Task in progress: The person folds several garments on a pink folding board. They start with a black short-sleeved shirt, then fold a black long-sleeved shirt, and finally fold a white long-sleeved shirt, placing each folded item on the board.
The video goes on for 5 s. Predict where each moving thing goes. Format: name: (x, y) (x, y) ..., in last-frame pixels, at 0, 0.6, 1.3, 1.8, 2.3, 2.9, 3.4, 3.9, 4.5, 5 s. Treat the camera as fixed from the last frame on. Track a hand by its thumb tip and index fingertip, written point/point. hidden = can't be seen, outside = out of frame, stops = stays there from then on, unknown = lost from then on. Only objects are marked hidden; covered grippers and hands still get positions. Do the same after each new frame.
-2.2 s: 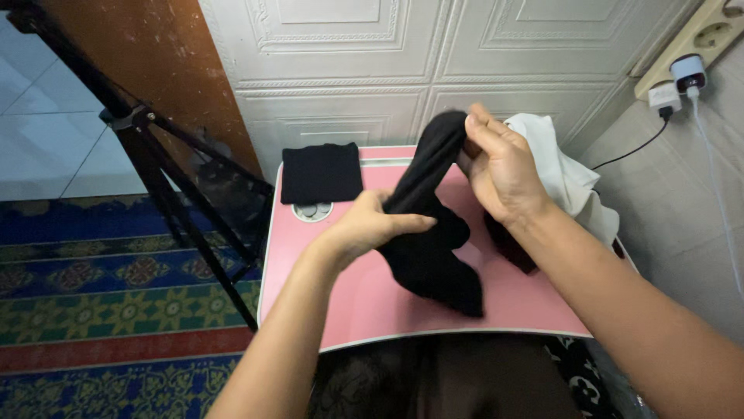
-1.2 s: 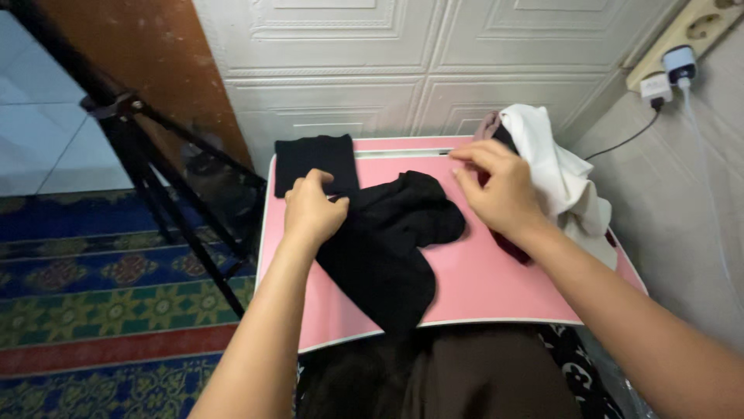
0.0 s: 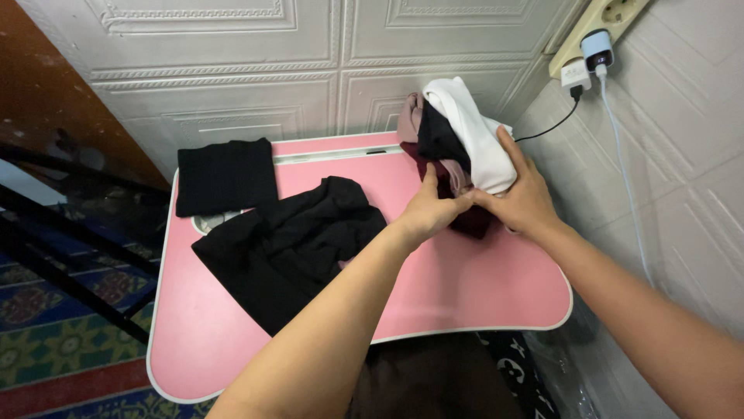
black shirt: (291, 250) (291, 250) (290, 269) (314, 280) (310, 278) (305, 264) (307, 246) (312, 240) (316, 242) (317, 237)
left hand: (476, 197)/(428, 163) (356, 201)/(349, 184) (211, 271)/(188, 236) (212, 209)/(209, 208) (232, 232)/(190, 211) (224, 194)/(207, 208) (193, 167)/(188, 163) (221, 189)/(200, 167) (272, 332)/(216, 296) (233, 306)/(196, 282)
right hand: (471, 199)/(505, 127) (421, 186)/(456, 133) (332, 212)/(349, 199) (391, 252)/(390, 227) (339, 221)/(339, 199) (338, 194)/(350, 180) (386, 161)/(393, 148) (361, 167)/(358, 146) (386, 259)/(429, 253) (412, 235)/(422, 236)

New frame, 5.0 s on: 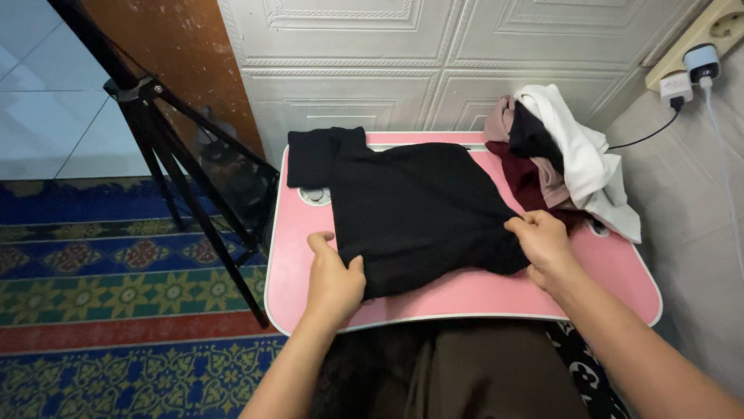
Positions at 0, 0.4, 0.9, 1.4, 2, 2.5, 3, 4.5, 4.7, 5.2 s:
black shirt: (418, 215) (425, 229) (425, 243) (425, 236) (432, 238) (424, 228) (426, 239) (423, 256) (423, 255) (406, 253)
left hand: (358, 257)/(329, 234) (360, 285)/(354, 267) (341, 264)/(331, 263) (343, 165)/(322, 149) (346, 144)/(336, 136) (340, 143)/(337, 133) (338, 180)/(347, 166) (347, 215)/(317, 195) (350, 214)/(325, 198) (329, 206)/(314, 194)
right hand: (506, 223)/(515, 226) (503, 244)/(513, 214) (506, 245)/(520, 229) (465, 157)/(459, 141) (462, 152)/(463, 148) (472, 147)/(469, 139) (490, 184)/(485, 173) (482, 225)/(485, 203) (476, 228)/(477, 200) (462, 231)/(468, 202)

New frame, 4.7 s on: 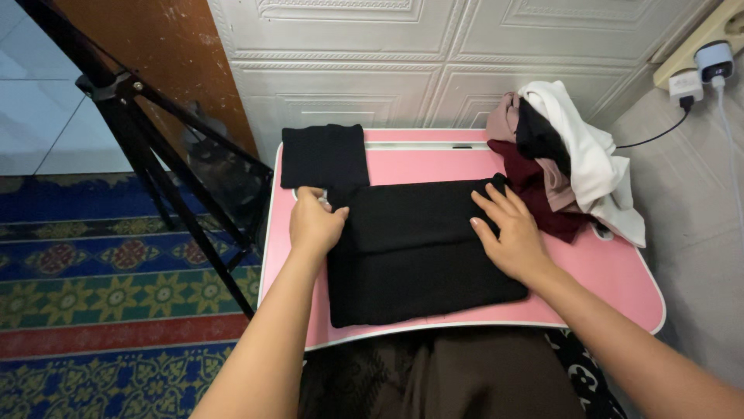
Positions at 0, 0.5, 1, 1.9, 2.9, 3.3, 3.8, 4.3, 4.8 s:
black shirt: (421, 251) (403, 250) (402, 247) (403, 251) (402, 248) stops
left hand: (345, 211)/(319, 194) (323, 203)/(307, 191) (331, 215)/(334, 195) (329, 219)/(332, 199) (329, 223)/(329, 198) (330, 229)/(319, 199) (353, 319)/(322, 294) (332, 344)/(334, 304) (311, 312)/(309, 301)
right hand: (474, 223)/(474, 195) (460, 226)/(466, 197) (488, 193)/(477, 180) (490, 210)/(517, 201) (493, 207)/(501, 186) (464, 223)/(465, 186) (427, 308)/(440, 286) (430, 336)/(424, 301) (437, 306)/(441, 295)

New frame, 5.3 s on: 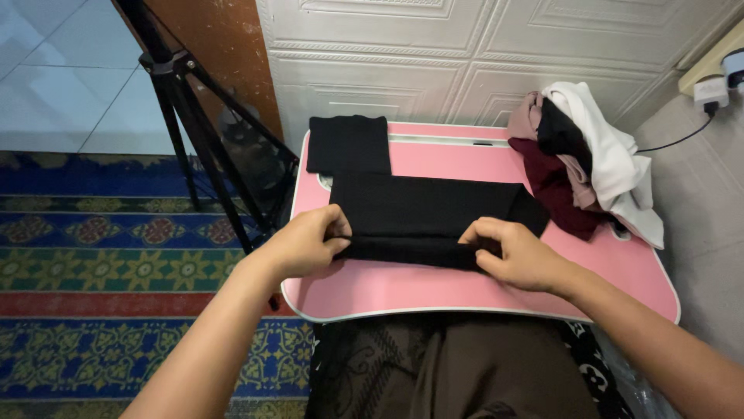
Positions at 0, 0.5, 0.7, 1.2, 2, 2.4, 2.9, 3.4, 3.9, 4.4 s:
black shirt: (428, 221) (429, 218) (429, 226) (433, 243) (434, 243) (435, 235) (436, 233) (437, 232) (430, 229) (427, 233)
left hand: (344, 245)/(341, 236) (348, 235)/(350, 227) (358, 260)/(349, 255) (353, 208)/(331, 205) (361, 192)/(342, 185) (364, 169)/(347, 174) (365, 152)/(346, 146) (372, 175)/(359, 153) (382, 265)/(359, 237) (347, 304)/(347, 287)
right hand: (478, 256)/(468, 247) (477, 243)/(473, 237) (479, 271)/(476, 264) (500, 208)/(523, 204) (506, 199)/(516, 187) (519, 175)/(524, 168) (516, 174)/(525, 167) (483, 190)/(488, 176) (461, 281)/(469, 265) (475, 295)/(476, 286)

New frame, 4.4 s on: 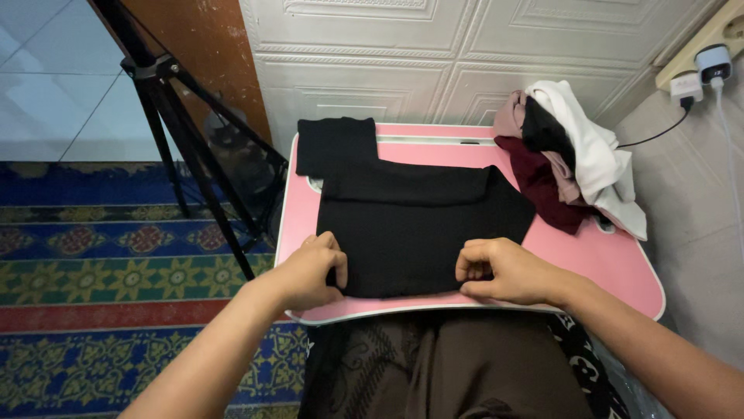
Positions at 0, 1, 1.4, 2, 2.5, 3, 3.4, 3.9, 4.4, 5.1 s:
black shirt: (416, 230) (419, 198) (421, 197) (423, 197) (419, 214) (410, 225) (423, 228) (413, 229) (378, 226) (373, 226)
left hand: (337, 305)/(337, 287) (345, 185)/(335, 181) (348, 186)/(320, 171) (351, 192)/(322, 184) (338, 211)/(315, 207) (334, 224)/(300, 202) (433, 218)/(420, 190) (496, 197)/(465, 197) (419, 183)/(428, 189) (387, 201)/(377, 188)
right hand: (466, 291)/(466, 282) (471, 196)/(474, 193) (467, 200)/(484, 187) (424, 216)/(429, 172) (419, 237)/(420, 190) (426, 238)/(427, 198) (519, 219)/(541, 207) (506, 207)/(514, 203) (427, 219)/(421, 207) (409, 233)/(403, 197)

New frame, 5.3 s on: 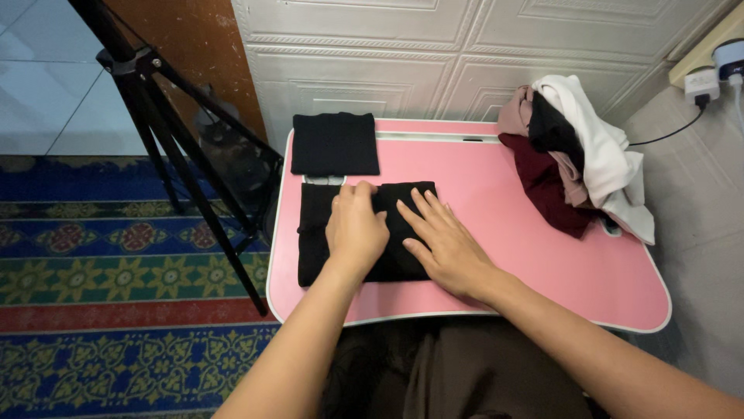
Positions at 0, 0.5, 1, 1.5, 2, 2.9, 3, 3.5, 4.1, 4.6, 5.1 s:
black shirt: (372, 233) (376, 232) (385, 235) (449, 230) (416, 231) (405, 234) (404, 234) (412, 233) (419, 225) (422, 214) (424, 213)
left hand: (383, 217)/(373, 196) (423, 240)/(405, 197) (433, 241)/(416, 201) (509, 191)/(478, 190) (398, 191)/(390, 185) (395, 229)/(358, 214) (396, 229)/(356, 218) (416, 228)/(381, 208) (419, 214)/(418, 195) (368, 166)/(393, 192) (384, 189)/(392, 194)
right hand: (406, 243)/(401, 203) (437, 220)/(446, 191) (438, 219)/(437, 220) (504, 198)/(494, 199) (439, 199)/(422, 188) (399, 244)/(387, 204) (400, 244)/(387, 206) (422, 230)/(414, 187) (454, 183)/(419, 179) (448, 178)/(432, 175) (454, 182)/(437, 182)

